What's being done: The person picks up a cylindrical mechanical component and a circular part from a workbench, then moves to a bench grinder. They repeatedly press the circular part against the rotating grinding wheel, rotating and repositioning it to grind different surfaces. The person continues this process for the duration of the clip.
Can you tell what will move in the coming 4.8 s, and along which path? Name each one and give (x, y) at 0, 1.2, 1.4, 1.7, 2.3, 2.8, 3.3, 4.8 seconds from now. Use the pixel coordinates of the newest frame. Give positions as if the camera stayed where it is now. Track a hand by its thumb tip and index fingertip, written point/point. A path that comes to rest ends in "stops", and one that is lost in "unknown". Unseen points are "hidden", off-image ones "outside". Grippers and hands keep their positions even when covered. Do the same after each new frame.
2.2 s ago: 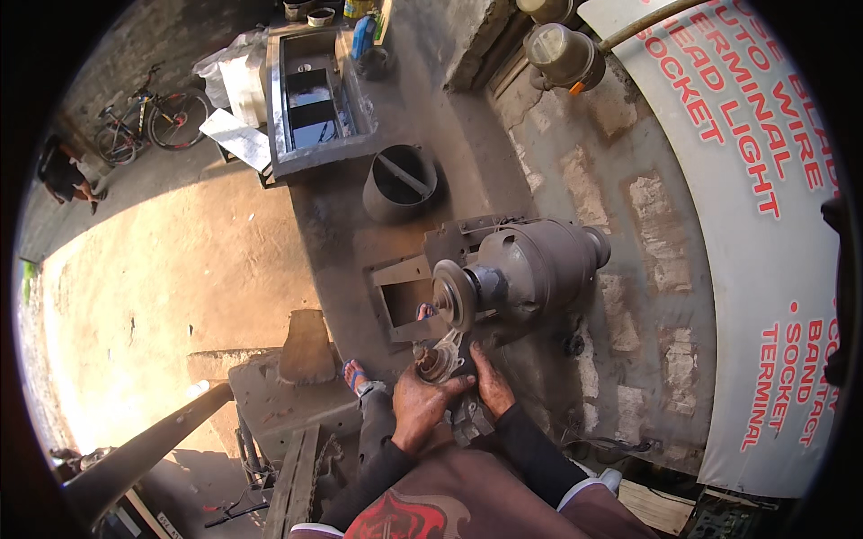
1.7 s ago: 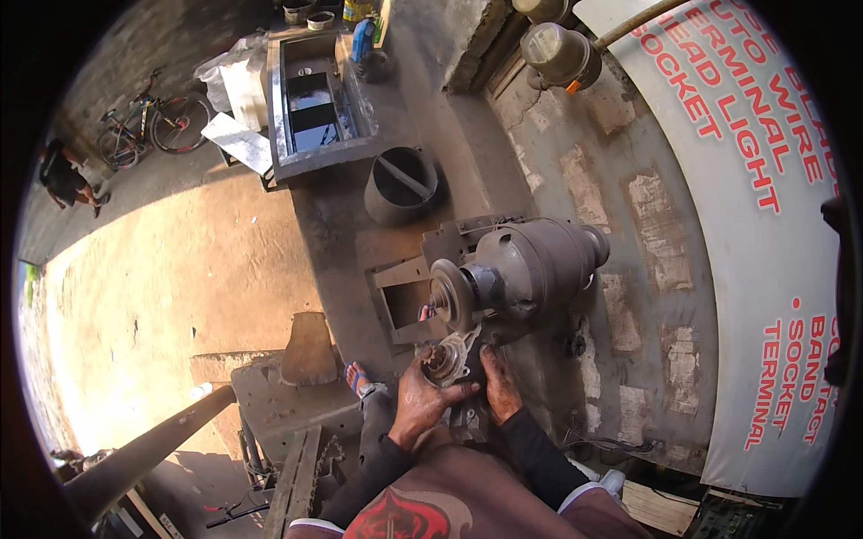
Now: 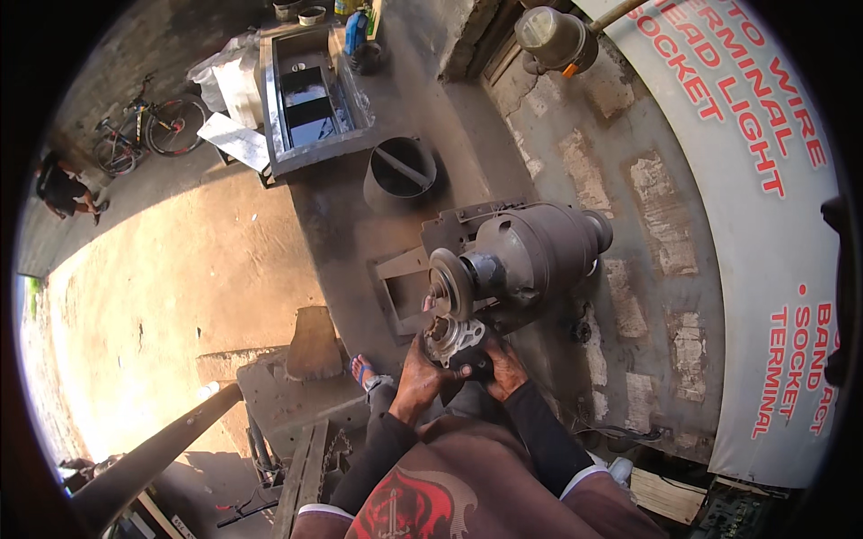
metal starter motor housing: (458, 350) (474, 368) (475, 363) (472, 350) (490, 352) (480, 346) (480, 353) (460, 345)
left hand: (472, 371)/(440, 325) (472, 401)/(458, 361) (477, 396)/(451, 360) (479, 377)/(441, 348) (490, 374)/(458, 352) (471, 354)/(444, 338) (476, 366)/(438, 352) (450, 346)/(436, 326)
right hand: (484, 339)/(471, 326) (492, 386)/(484, 352) (488, 395)/(479, 352) (458, 385)/(472, 336) (491, 366)/(493, 335) (479, 348)/(484, 326) (486, 360)/(486, 335) (467, 355)/(471, 331)

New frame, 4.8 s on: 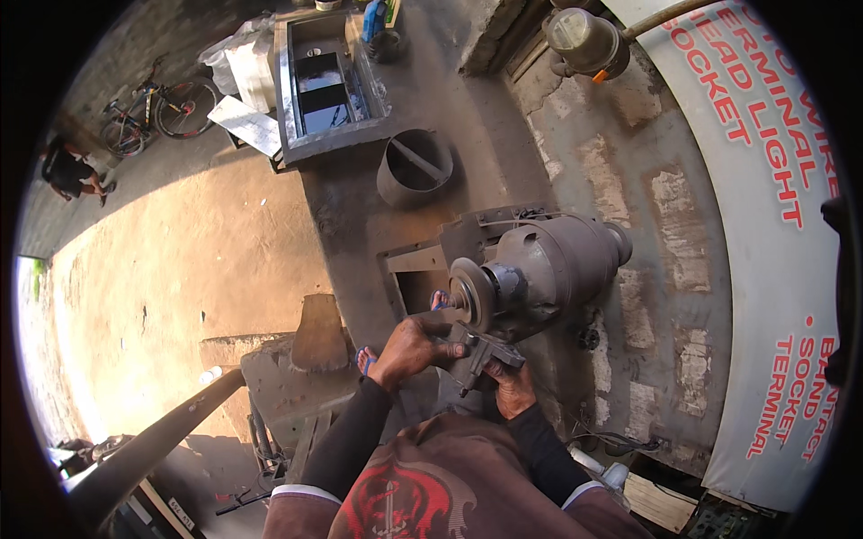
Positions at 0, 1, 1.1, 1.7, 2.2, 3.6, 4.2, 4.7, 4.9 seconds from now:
metal starter motor housing: (475, 353) (475, 344) (479, 343) (481, 369) (485, 353) (477, 363) (492, 366) (479, 366) (477, 363)
left hand: (465, 354)/(450, 332) (462, 349)/(461, 336) (465, 352)/(463, 336) (472, 371)/(444, 346) (479, 361)/(451, 346) (490, 351)/(464, 324) (502, 376)/(468, 336) (477, 371)/(454, 339) (476, 355)/(448, 332)
right hand: (482, 364)/(485, 338) (472, 355)/(487, 335) (476, 361)/(492, 337) (495, 364)/(483, 349) (509, 333)/(483, 328) (516, 326)/(487, 329) (509, 350)/(494, 346) stops

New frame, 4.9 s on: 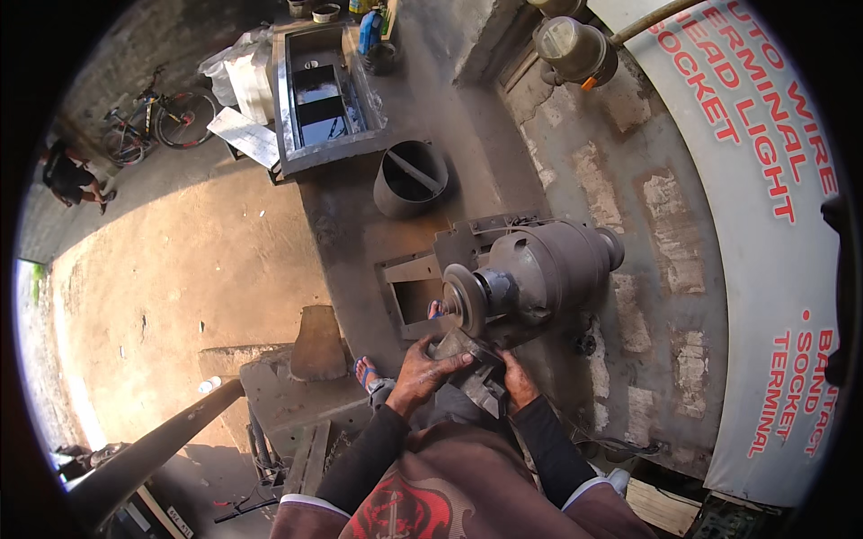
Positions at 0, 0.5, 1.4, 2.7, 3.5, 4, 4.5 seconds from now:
left hand: (470, 360)/(443, 339) (463, 372)/(444, 349) (468, 392)/(449, 353) (471, 374)/(471, 355) (482, 363)/(478, 349) (481, 373)/(477, 355) (491, 376)/(489, 356)
right hand: (500, 353)/(484, 350) (490, 360)/(481, 349) (490, 366)/(479, 364) (480, 365)/(479, 342) (483, 350)/(470, 343) (483, 358)/(471, 347) (496, 362)/(487, 351)

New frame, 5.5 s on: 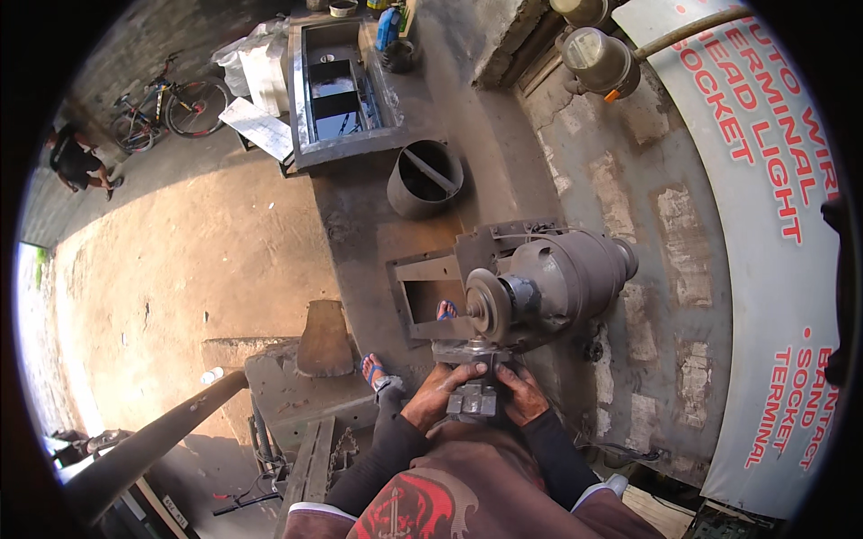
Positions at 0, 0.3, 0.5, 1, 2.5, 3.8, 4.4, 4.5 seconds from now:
metal starter motor housing: (472, 377) (482, 380) (477, 373) (492, 360) (466, 371) (469, 360) stops
left hand: (475, 366)/(478, 360) (463, 363)/(474, 362) (452, 356)/(452, 358) (453, 312)/(455, 323) (409, 313)/(419, 325) (475, 363)/(444, 330) (488, 373)/(444, 334) (487, 373)/(444, 336)
right hand: (502, 365)/(490, 354) (509, 372)/(496, 362) (506, 360)/(492, 354) (524, 341)/(498, 337) (475, 404)/(477, 369) (475, 379)/(477, 354) (469, 389)/(472, 361) (469, 390)/(473, 361)

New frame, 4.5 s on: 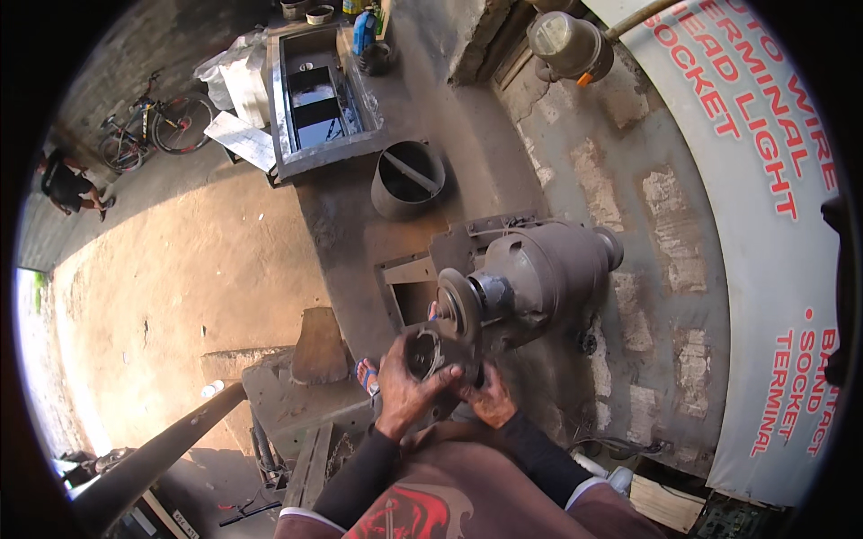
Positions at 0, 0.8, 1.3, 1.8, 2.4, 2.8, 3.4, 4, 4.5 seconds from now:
metal starter motor housing: (442, 360) (442, 361) (451, 364) (466, 367) (464, 367) (455, 365) (448, 372) (446, 382) (443, 383)
left hand: (463, 375)/(420, 339) (458, 375)/(423, 335) (454, 367)/(432, 339) (470, 356)/(454, 343) (453, 346)/(455, 346) (435, 340)/(453, 349) (426, 355)/(439, 359) (429, 362)/(439, 363) (455, 401)/(421, 371)
right hand: (448, 393)/(454, 362) (468, 374)/(455, 352) (468, 373)/(458, 356) (480, 376)/(476, 358) (467, 365)/(465, 349) (458, 367)/(458, 354) (447, 379)/(445, 365) (459, 376)/(447, 362) (467, 403)/(450, 369)

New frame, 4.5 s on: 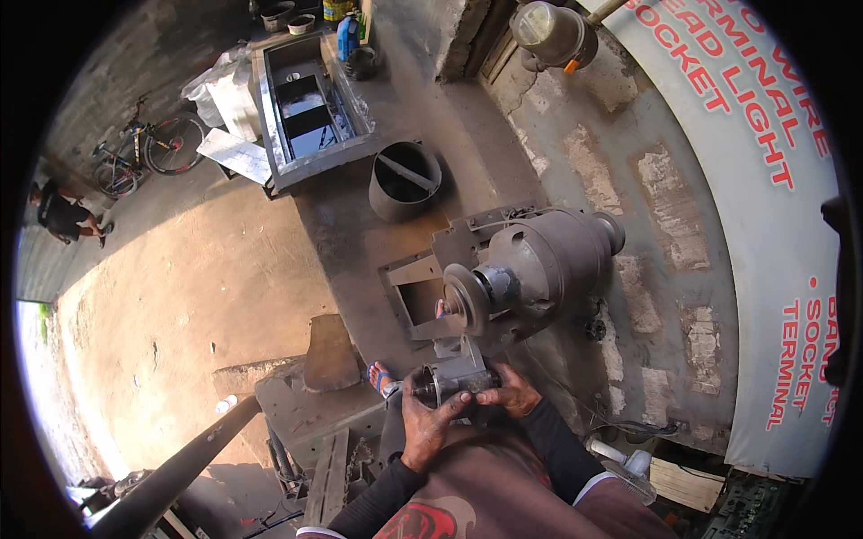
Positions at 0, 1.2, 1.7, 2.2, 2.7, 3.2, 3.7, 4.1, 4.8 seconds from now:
metal starter motor housing: (456, 379) (464, 370) (467, 369) (472, 370) (476, 371) (484, 364) (477, 353) (469, 355) (485, 383)
left hand: (469, 396)/(433, 369) (478, 395)/(452, 351) (419, 346)/(423, 359) (421, 338)/(421, 356) (430, 344)/(431, 356) (427, 318)/(430, 335) (417, 301)/(423, 317) (406, 306)/(413, 324) (474, 368)/(469, 359)
right hand: (481, 396)/(462, 365) (485, 343)/(462, 340) (497, 334)/(480, 334) (496, 333)/(481, 332) (504, 338)/(475, 339) (514, 333)/(493, 331) (507, 326)/(486, 324) (497, 326)/(476, 325) (506, 390)/(508, 367)

